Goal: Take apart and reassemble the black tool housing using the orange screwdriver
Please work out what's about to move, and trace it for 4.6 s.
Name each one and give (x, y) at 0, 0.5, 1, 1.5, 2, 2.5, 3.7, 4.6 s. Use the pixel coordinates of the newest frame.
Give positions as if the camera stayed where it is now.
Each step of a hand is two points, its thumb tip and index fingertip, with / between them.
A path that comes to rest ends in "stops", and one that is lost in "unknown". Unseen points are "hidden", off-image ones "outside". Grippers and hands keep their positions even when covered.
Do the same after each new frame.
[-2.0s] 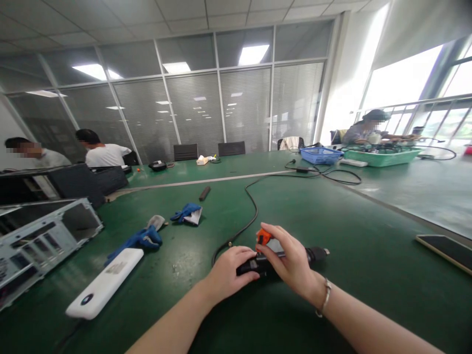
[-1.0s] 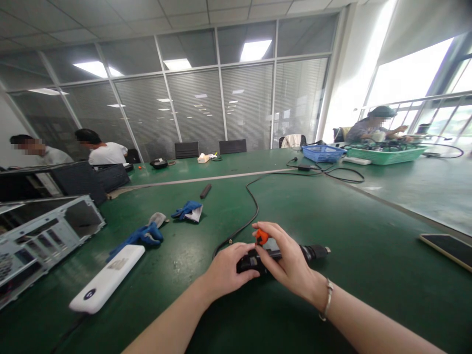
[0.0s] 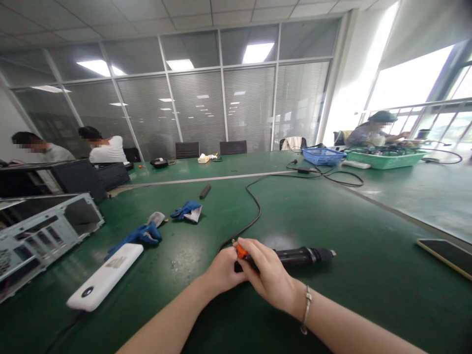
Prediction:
orange-handled screwdriver: (242, 253) (242, 248) (242, 250) (242, 252) (243, 261) (241, 255) (243, 255) (260, 317)
left hand: (250, 272)/(253, 268) (250, 269)/(257, 261) (249, 272)/(255, 267) (248, 272)/(251, 269) (250, 270)/(257, 266) (250, 272)/(253, 271) (248, 272)/(252, 270) (253, 282)/(255, 252)
right hand: (244, 262)/(234, 243) (241, 261)/(231, 242) (245, 263)/(232, 248) (247, 265)/(239, 239) (241, 267)/(233, 249) (247, 262)/(236, 244) (246, 263)/(236, 244) (265, 319)/(247, 285)

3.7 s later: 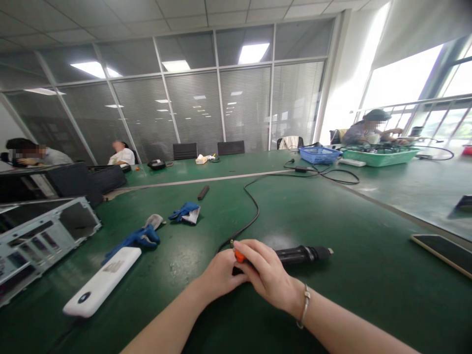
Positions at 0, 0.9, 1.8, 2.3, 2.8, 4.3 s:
orange-handled screwdriver: (240, 256) (255, 319) (265, 291) (265, 291) (259, 294) (258, 298)
black corded electric tool body: (283, 257) (281, 259) (350, 212) hidden hidden (388, 223)
black housing cover: (280, 255) (271, 258) (341, 208) hidden hidden (283, 218)
left hand: (247, 272)/(251, 270) (251, 282)/(253, 251) (257, 287)/(259, 269) (258, 306)/(253, 292) (259, 310)/(254, 293) (242, 252)/(249, 255)
right hand: (243, 263)/(232, 245) (263, 319)/(244, 286) (340, 213)/(345, 219) unknown

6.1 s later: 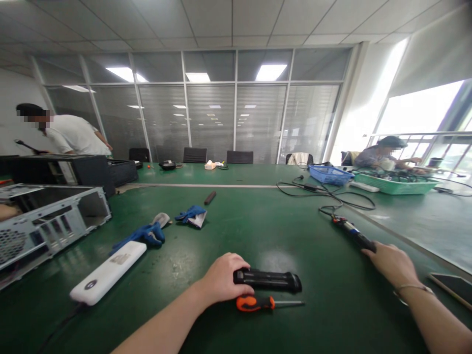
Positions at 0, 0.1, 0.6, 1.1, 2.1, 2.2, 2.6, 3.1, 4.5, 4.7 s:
orange-handled screwdriver: (265, 304) (265, 304) (265, 304) (265, 304) (265, 304) (265, 304) (265, 304) (265, 304) (248, 273) (268, 235)
black corded electric tool body: (367, 244) (345, 239) (272, 254) (270, 255) (267, 253) (268, 257) (264, 253) (263, 251) (265, 257) (269, 258)
black housing cover: (267, 280) (267, 280) (267, 282) (269, 284) (262, 265) (261, 257) (255, 251) (256, 249) (258, 255) (257, 256)
left hand: (254, 297)/(252, 272) (254, 298)/(253, 272) (253, 298)/(252, 272) (257, 300)/(254, 276) (227, 236)/(231, 236) (225, 234)/(229, 234) (225, 235)/(229, 238) (233, 253)/(236, 242) (238, 261)/(238, 247) (245, 265)/(243, 250)
right hand: (356, 244)/(362, 249) (344, 243)/(348, 243) (281, 264)/(272, 248) (285, 262)/(280, 247) (278, 273)/(270, 260) (275, 266)/(268, 253) (263, 257)/(258, 248) (267, 254)/(260, 245) (261, 284)/(251, 277) (267, 255)/(263, 229)

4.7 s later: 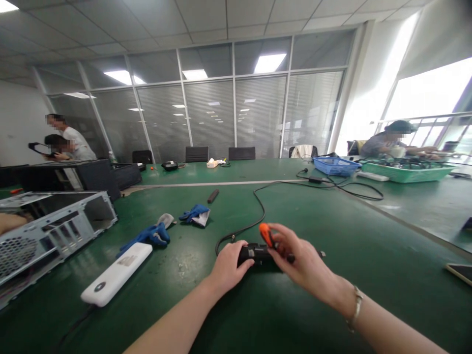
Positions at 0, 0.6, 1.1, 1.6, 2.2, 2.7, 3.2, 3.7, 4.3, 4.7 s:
black corded electric tool body: (274, 255) (283, 254) (282, 252) (290, 252) stops
black housing cover: (263, 253) (250, 255) hidden hidden hidden hidden hidden hidden (250, 254) (250, 255)
left hand: (250, 263)/(248, 247) (252, 263)/(252, 244) (253, 259)/(261, 251) (255, 258)/(262, 253) (254, 257)/(264, 253) (253, 258)/(263, 253) (252, 260)/(263, 255) (252, 259)/(263, 252) (252, 259)/(260, 243) (254, 263)/(260, 248)
right hand: (272, 253)/(267, 227) (269, 260)/(266, 236) (268, 264)/(260, 250) (266, 261)/(258, 246) (269, 262)/(259, 251) (271, 264)/(262, 249) (271, 265)/(263, 249) (268, 266)/(258, 253) (270, 264)/(261, 249) (269, 265)/(261, 250)

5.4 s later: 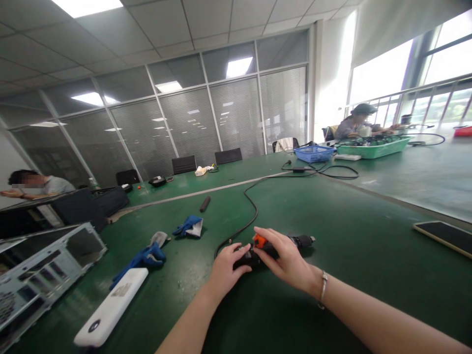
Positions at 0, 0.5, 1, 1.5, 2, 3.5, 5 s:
orange-handled screwdriver: (260, 241) (264, 245) (268, 228) (249, 222) (253, 226) (254, 230) (252, 232)
left hand: (250, 268)/(252, 247) (253, 270)/(255, 250) (257, 274)/(257, 248) (257, 273)/(256, 249) (258, 274)/(257, 250) (258, 273)/(259, 251) (253, 271)/(255, 248)
right hand: (261, 250)/(253, 230) (265, 252)/(262, 234) (267, 237)/(266, 213) (252, 230)/(241, 209) (255, 234)/(248, 209) (254, 235)/(246, 217) (254, 239)/(245, 217)

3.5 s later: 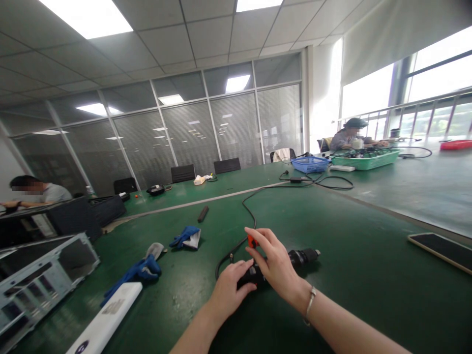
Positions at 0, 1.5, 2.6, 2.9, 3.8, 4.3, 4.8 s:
orange-handled screwdriver: (252, 242) (251, 245) (237, 263) (238, 264) (245, 259) (245, 259) (234, 266)
black housing cover: (258, 272) (255, 273) (275, 264) (274, 263) (280, 261) (280, 261) (276, 262)
left hand: (256, 288)/(258, 264) (252, 286)/(253, 261) (245, 285)/(246, 281) (245, 285)/(246, 282) (247, 286)/(248, 278) (247, 286)/(248, 279) (242, 283)/(244, 283)
right hand: (252, 247)/(244, 229) (252, 251)/(243, 229) (241, 270)/(228, 252) (242, 271)/(230, 252) (247, 267)/(239, 246) (247, 267)/(238, 246) (236, 271)/(224, 255)

